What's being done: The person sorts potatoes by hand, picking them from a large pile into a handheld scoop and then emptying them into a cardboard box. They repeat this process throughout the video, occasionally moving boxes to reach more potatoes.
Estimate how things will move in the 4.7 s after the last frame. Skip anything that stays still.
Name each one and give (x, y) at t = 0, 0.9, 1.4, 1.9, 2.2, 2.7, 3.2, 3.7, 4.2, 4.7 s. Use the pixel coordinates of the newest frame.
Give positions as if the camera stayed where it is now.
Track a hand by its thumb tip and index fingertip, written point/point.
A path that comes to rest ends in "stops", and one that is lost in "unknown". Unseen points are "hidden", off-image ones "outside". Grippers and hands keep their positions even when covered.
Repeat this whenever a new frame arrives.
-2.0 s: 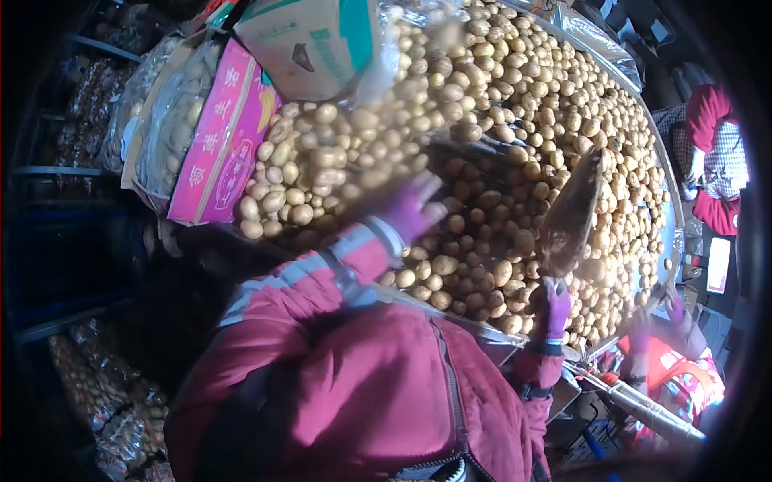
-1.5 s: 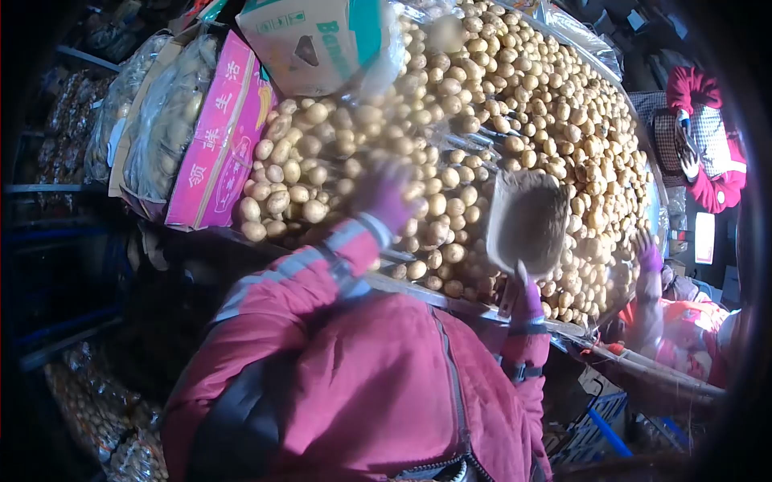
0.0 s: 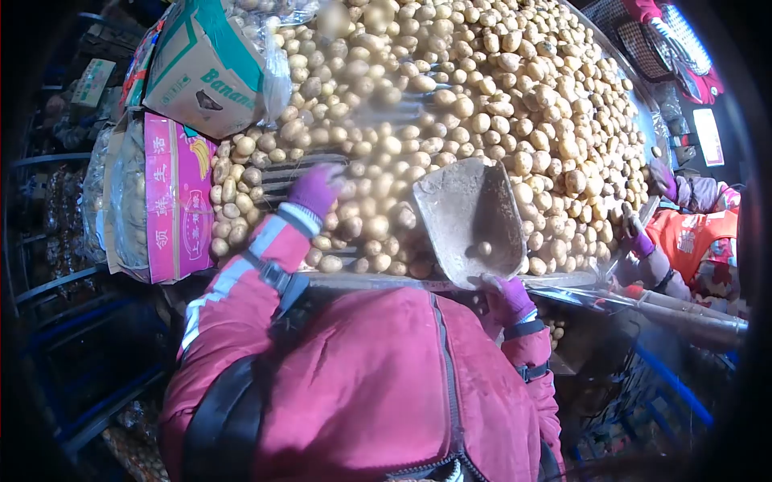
metal hand scoop: (470, 223) (487, 205) (478, 213) (488, 205) (479, 208) (478, 200) (472, 201) (476, 209) (481, 213) (463, 237)
small round potato: (484, 249) (483, 229) (478, 239) (486, 233) (481, 236) (475, 228) (470, 228) (472, 235) (476, 241) (451, 264)
small round potato: hidden hidden hidden (502, 239) (496, 243) (504, 242) (486, 237) (488, 246) (489, 252) (460, 278)
small round potato: hidden hidden hidden (476, 211) (485, 222) (500, 223) (483, 210) (469, 219) (468, 226) (446, 248)
small round potato: hidden hidden hidden hidden hidden hidden (466, 210) (461, 200) (461, 213) (454, 233)
left hand: (347, 183)/(345, 169) (375, 189)/(376, 172) (385, 160)/(383, 144) (357, 159)/(353, 148) (357, 138)/(351, 127) (338, 153)/(332, 134) (319, 120)/(304, 116) (310, 110)/(319, 108) (357, 132)/(356, 130) (388, 121)/(382, 111)
right hand: (483, 275)/(476, 281) (501, 263)/(494, 259) (497, 273)/(495, 259) (506, 258)/(499, 258) (505, 261)/(500, 262) (496, 259)/(493, 258) (493, 254)/(488, 261) (491, 269)/(488, 271) (495, 272)/(489, 270) (458, 304)/(458, 296)

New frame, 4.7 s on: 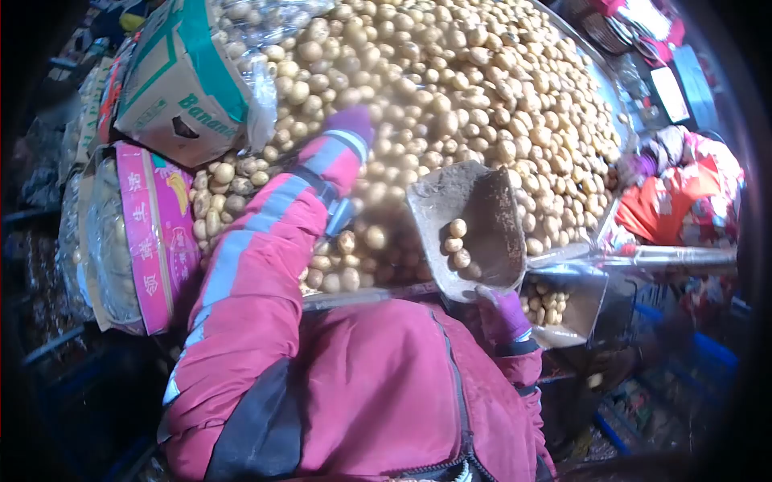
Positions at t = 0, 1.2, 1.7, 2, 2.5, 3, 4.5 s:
metal hand scoop: (467, 230) (505, 337) (503, 361) (501, 370) (490, 371) (513, 317) (452, 245)
small round potato: (460, 259) (492, 357) (488, 373) (485, 381) (484, 370) (496, 332) (442, 275)
small round potato: (472, 271) (494, 366) (487, 380) (483, 388) (482, 380) (498, 343) hidden
small round potato: (452, 245) (491, 347) (492, 366) (489, 375) (487, 363) (496, 321) (435, 260)
small round potato: (457, 228) (499, 335) (500, 360) (500, 368) (496, 357) (507, 312) (440, 242)
large potato: hidden (445, 187) (565, 334) (560, 377) hidden hidden hidden
left hand: (370, 129)/(362, 119) (458, 184)/(474, 176) (570, 335)/(564, 330) (567, 380)/(565, 371) (558, 419)/(561, 407) (291, 231)/(276, 207) (293, 237)/(291, 221)
right hand: (475, 296)/(472, 289) (493, 379)/(488, 369) (482, 389)/(468, 388) (475, 398)/(463, 395) (481, 391)/(471, 386) (496, 357)/(489, 353) (463, 307)/(461, 314)

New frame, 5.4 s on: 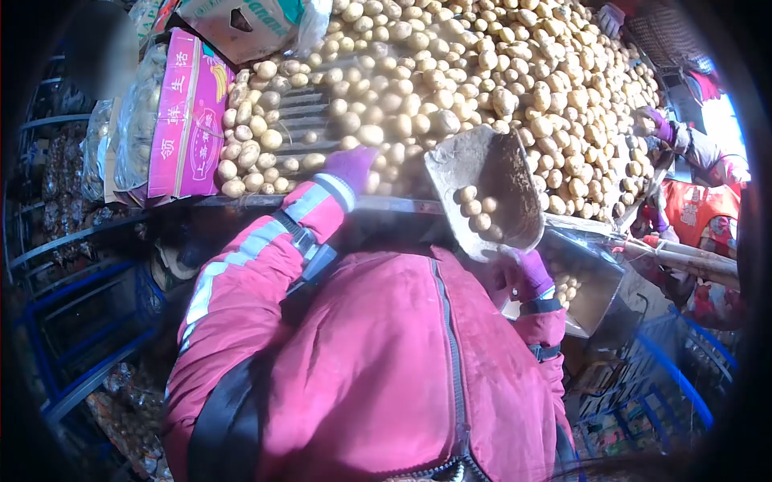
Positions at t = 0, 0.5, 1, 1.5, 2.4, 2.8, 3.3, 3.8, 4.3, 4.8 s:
metal hand scoop: (485, 193) (489, 200) (503, 198) (506, 208) (543, 209) (515, 213) (543, 210) (535, 197) (546, 195) (556, 199)
small round potato: (480, 222) (485, 229) (495, 225) (497, 236) (500, 235) (501, 235) (524, 229) (517, 221) (528, 217) (536, 219)
small round potato: (492, 233) (496, 240) (506, 236) (507, 247) (506, 249) (506, 250) (529, 243) (523, 235) (534, 232) (542, 235)
small round potato: (472, 208) (475, 214) (489, 211) (491, 221) (497, 220) (500, 220) (525, 213) (516, 203) (528, 200) (537, 204)
small round potato: (467, 194) (471, 202) (487, 195) (489, 207) (499, 207) (503, 207) (530, 200) (520, 189) (531, 185) (540, 188)
small round potato: (489, 205) (493, 213) (507, 214) (507, 223) (511, 226) (513, 227) (539, 222) (531, 211) (542, 208) (551, 211)
small round potato: hidden (491, 184) (521, 217) (522, 224) (524, 230) (525, 233) (550, 229) (544, 218) (555, 216) (562, 219)
left hand: (366, 164)/(372, 155) (384, 141)/(389, 137) (394, 108)/(395, 95) (451, 112)/(454, 103) (574, 338)/(591, 326) (457, 127)/(469, 97) (431, 170)/(448, 146) (406, 86)/(410, 72) (413, 176)/(425, 170) (429, 152)/(429, 121)
right hand: (508, 242)/(491, 250) (507, 253)/(497, 251) (511, 257)/(503, 254) (511, 257)/(503, 252) (513, 259)/(520, 244) (508, 260)/(506, 250) (530, 259)/(521, 258) (528, 255)/(519, 253) (539, 252)/(531, 250) (547, 253)/(536, 254)

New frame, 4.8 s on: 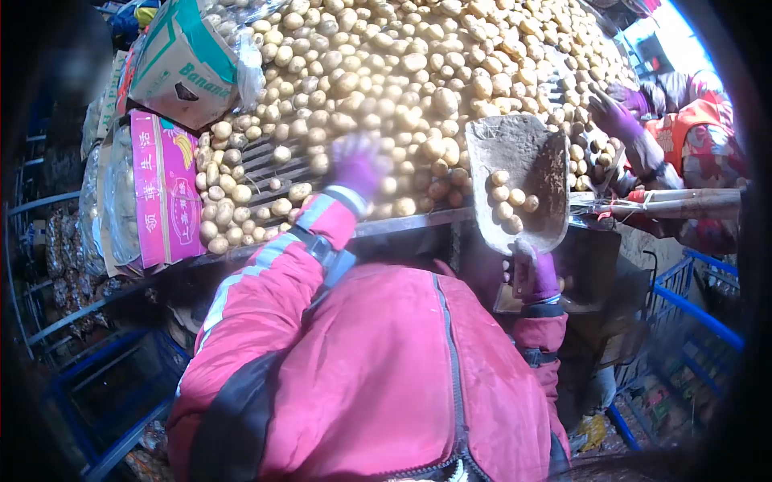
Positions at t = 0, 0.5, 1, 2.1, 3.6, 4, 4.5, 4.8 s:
metal hand scoop: (519, 183) (518, 181) (516, 184) (510, 204) (488, 184) (468, 190) (474, 234) (484, 266)
small round potato: (503, 210) (503, 209) (500, 210) (497, 228) (474, 213) (454, 219) hidden hidden
small round potato: (513, 224) (512, 222) (508, 224) (505, 241) (484, 226) (465, 232) hidden hidden
small round potato: (499, 194) (499, 191) (497, 194) (494, 214) (469, 196) (450, 200) hidden hidden
small round potato: (499, 177) (498, 175) (496, 179) (494, 200) (467, 179) (450, 185) hidden hidden
small round potato: (516, 198) (516, 195) (513, 197) (509, 218) (486, 198) (469, 204) (468, 242) (483, 263)
small round potato: (531, 202) (530, 201) (526, 204) (522, 223) (503, 202) (484, 209) (482, 249) (495, 269)
long oval potato: hidden hidden hidden hidden hidden (329, 130) (457, 185) (551, 277)
left hand: (384, 172)/(375, 142) (349, 166)/(335, 144) (385, 118)/(384, 101) (410, 69)/(413, 61) (343, 144)/(346, 133) (341, 108)/(358, 106) (481, 172)/(493, 165) (576, 281)/(577, 275)
right hand: (521, 241)/(513, 245) (521, 240)/(512, 243) (519, 236)/(508, 241) (510, 256)/(502, 259) (488, 252)/(485, 251) (467, 253)/(461, 255) (461, 283)/(450, 289) (475, 290)/(472, 279)

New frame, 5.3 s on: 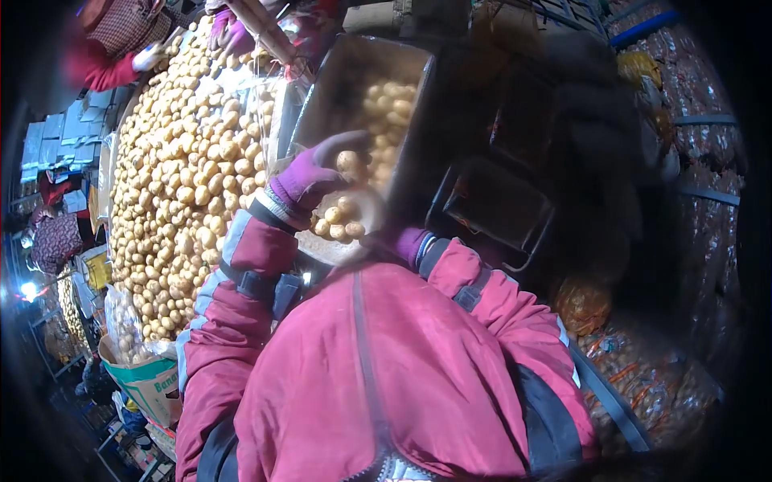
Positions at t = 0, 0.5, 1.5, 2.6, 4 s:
metal hand scoop: (340, 224) (306, 220) (280, 184) (261, 198) (264, 203)
small round potato: hidden hidden (299, 203) (277, 219) (281, 221)
small round potato: hidden hidden (310, 198) (285, 216) (290, 217)
small round potato: hidden hidden (285, 201) (265, 216) (270, 219)
small round potato: hidden hidden (274, 197) (256, 210) (261, 215)
small round potato: (333, 216) (316, 204) (291, 187) (269, 203) (273, 206)
small round potato: (346, 205) (327, 193) (298, 174) (274, 192) (277, 195)
left hand: (346, 177)/(366, 137) (253, 169)/(276, 158) (223, 266)/(200, 253) (171, 218)/(166, 211) (201, 240)/(200, 235)
right hand: (347, 224)/(338, 196) (311, 214)/(303, 198) (327, 205)/(332, 209) (295, 220)/(302, 222) (301, 222)/(308, 222)

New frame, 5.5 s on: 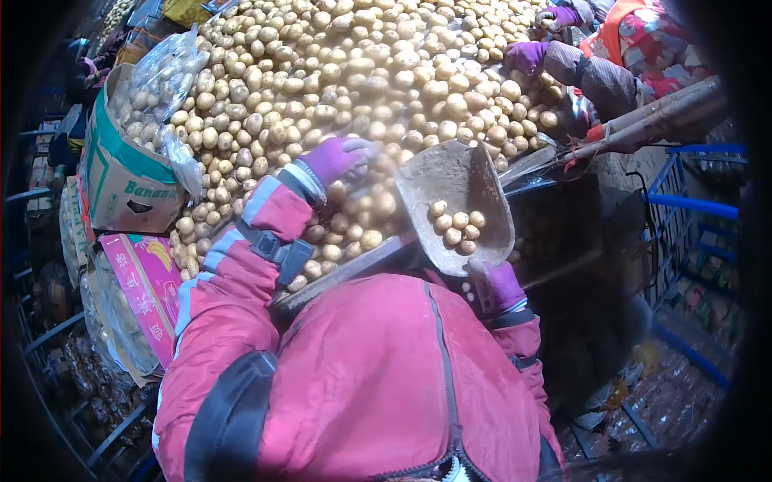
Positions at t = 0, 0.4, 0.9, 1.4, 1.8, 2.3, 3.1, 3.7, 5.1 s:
metal hand scoop: (455, 207) (467, 202) (454, 191) (450, 196) (438, 186) (422, 162) (423, 177) (399, 176) (393, 162)
small round potato: hidden (477, 201) (451, 188) (447, 193) (441, 184) (417, 161) (422, 176) hidden hidden
small round potato: hidden hidden hidden hidden (442, 161) (406, 151) (410, 165) hidden hidden
left hand: (365, 157)/(370, 156) (330, 182)/(323, 158) (313, 179)/(312, 166) (350, 154)/(347, 143) (267, 138)/(260, 118) (320, 178)/(322, 159) (281, 152)/(284, 148) (301, 159)/(304, 143) (230, 209)/(221, 201)
right hand: (474, 259)/(468, 265) (481, 258)/(476, 259) (472, 250)/(469, 250) (469, 254)/(465, 254) (459, 243)/(453, 249) (443, 237)/(438, 229) (441, 245)/(438, 245) (428, 242)/(427, 239) (422, 223)/(416, 231)

